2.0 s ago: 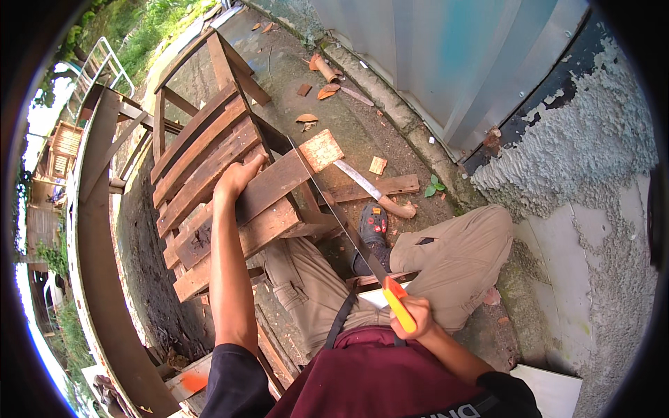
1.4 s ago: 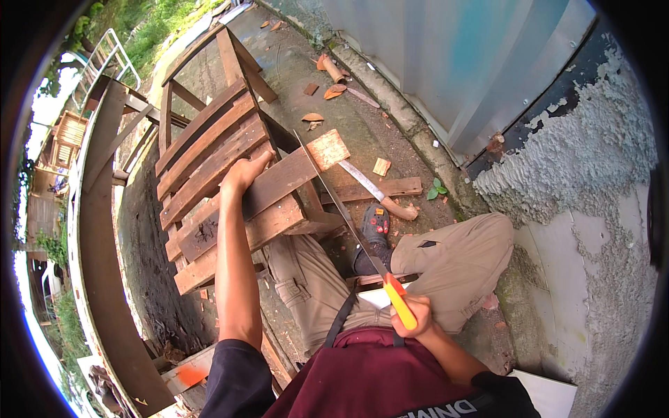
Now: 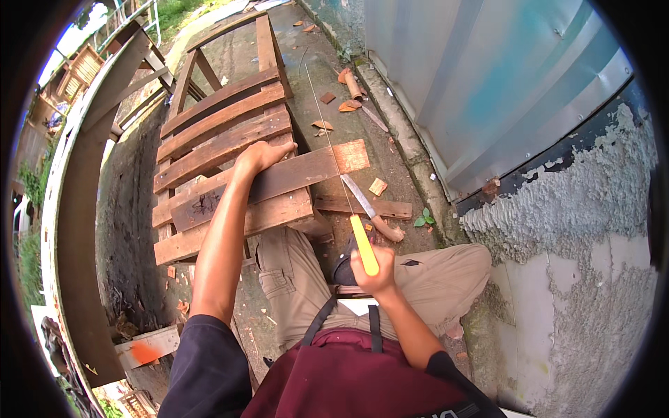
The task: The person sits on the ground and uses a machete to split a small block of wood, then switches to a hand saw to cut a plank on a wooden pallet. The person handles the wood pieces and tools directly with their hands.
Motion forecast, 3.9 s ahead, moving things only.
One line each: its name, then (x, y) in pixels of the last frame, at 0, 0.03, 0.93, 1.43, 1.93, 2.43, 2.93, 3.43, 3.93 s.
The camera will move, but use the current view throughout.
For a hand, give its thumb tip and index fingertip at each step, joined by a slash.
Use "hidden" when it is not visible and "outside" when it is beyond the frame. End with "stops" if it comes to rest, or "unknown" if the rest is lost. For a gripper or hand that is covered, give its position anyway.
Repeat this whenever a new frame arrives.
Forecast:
hand saw with orange-yellow handle: (343, 183) (347, 200) (337, 149) (337, 138) (409, 189) (408, 196) (413, 204) stops
dark wooden plank with notched end: (274, 181) (274, 182) (276, 173) (275, 174) (270, 182) (251, 176) (241, 120) (360, 87) (368, 162)
machete with wooden handle: (365, 204) (365, 204) (365, 204) (365, 204) (365, 204) (365, 204) (367, 202) (414, 197) (421, 203)
left hand: (294, 144)/(272, 156) (294, 145)/(272, 157) (298, 141)/(278, 149) (299, 139)/(277, 151) (319, 149)/(302, 128) (312, 166)/(300, 129) (260, 124)/(238, 42) (401, 25)/outside (364, 137)/(342, 129)
right hand: (354, 260)/(358, 265) (361, 276)/(364, 280) (348, 229)/(353, 236) (350, 215)/(355, 223) (410, 235)/(415, 234) (399, 232)/(411, 220) (379, 231)/(382, 219) (388, 218)/(400, 223) (418, 228)/(422, 227)

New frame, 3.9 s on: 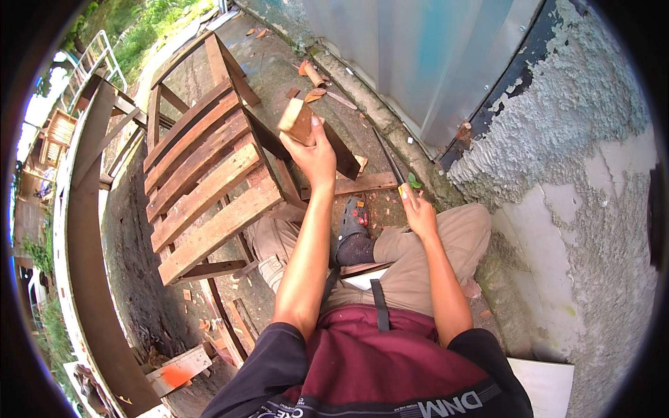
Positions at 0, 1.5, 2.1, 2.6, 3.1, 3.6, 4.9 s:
dark wooden plank with notched end: (326, 141) (338, 163) (337, 165) (336, 165) (338, 166) (342, 162) (349, 142)
machete with wooden handle: (394, 168) (321, 137) (309, 137) (306, 137) (309, 142) (310, 144) (270, 136)
left hand: (314, 119)/(294, 118) (335, 151)/(321, 133) (335, 153)/(321, 135) (336, 153)/(321, 134) (340, 156)/(323, 135) (346, 182)/(330, 148) (358, 171)/(324, 130)
right hand: (402, 195)/(408, 193) (349, 206)/(357, 191) (343, 202)/(352, 186) (344, 201)/(353, 187) (345, 203)/(353, 188) (347, 203)/(354, 189) (364, 201)/(367, 188)

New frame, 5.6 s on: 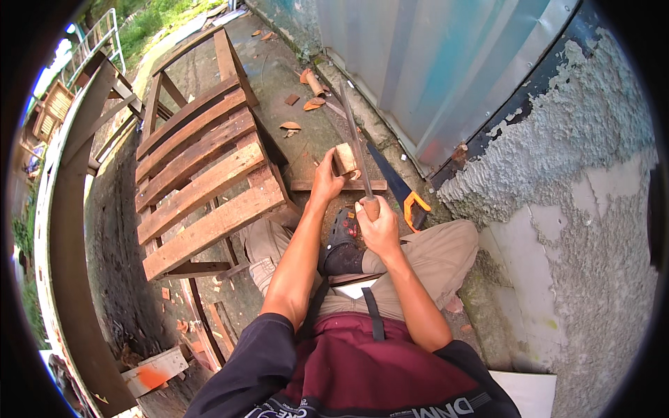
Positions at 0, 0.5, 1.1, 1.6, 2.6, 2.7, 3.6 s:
dark wooden plank with notched end: (344, 165) (337, 150) (330, 184) (333, 185) (335, 180) (338, 182) (331, 190)
machete with wooden handle: (359, 155) (414, 163) (330, 164) (334, 163) (342, 157) (344, 153) (350, 151)
left hand: (353, 174)/(337, 147) (350, 175)/(331, 143) (341, 199)/(326, 172) (341, 201)/(324, 172) (344, 198)/(326, 170) (345, 203)/(328, 174) (325, 176)/(316, 166)
right hand: (361, 208)/(367, 206) (386, 219)/(389, 219) (338, 223)/(346, 214) (336, 220)/(344, 214) (345, 211)/(353, 209) (349, 221)/(356, 217) (343, 223)/(351, 224)

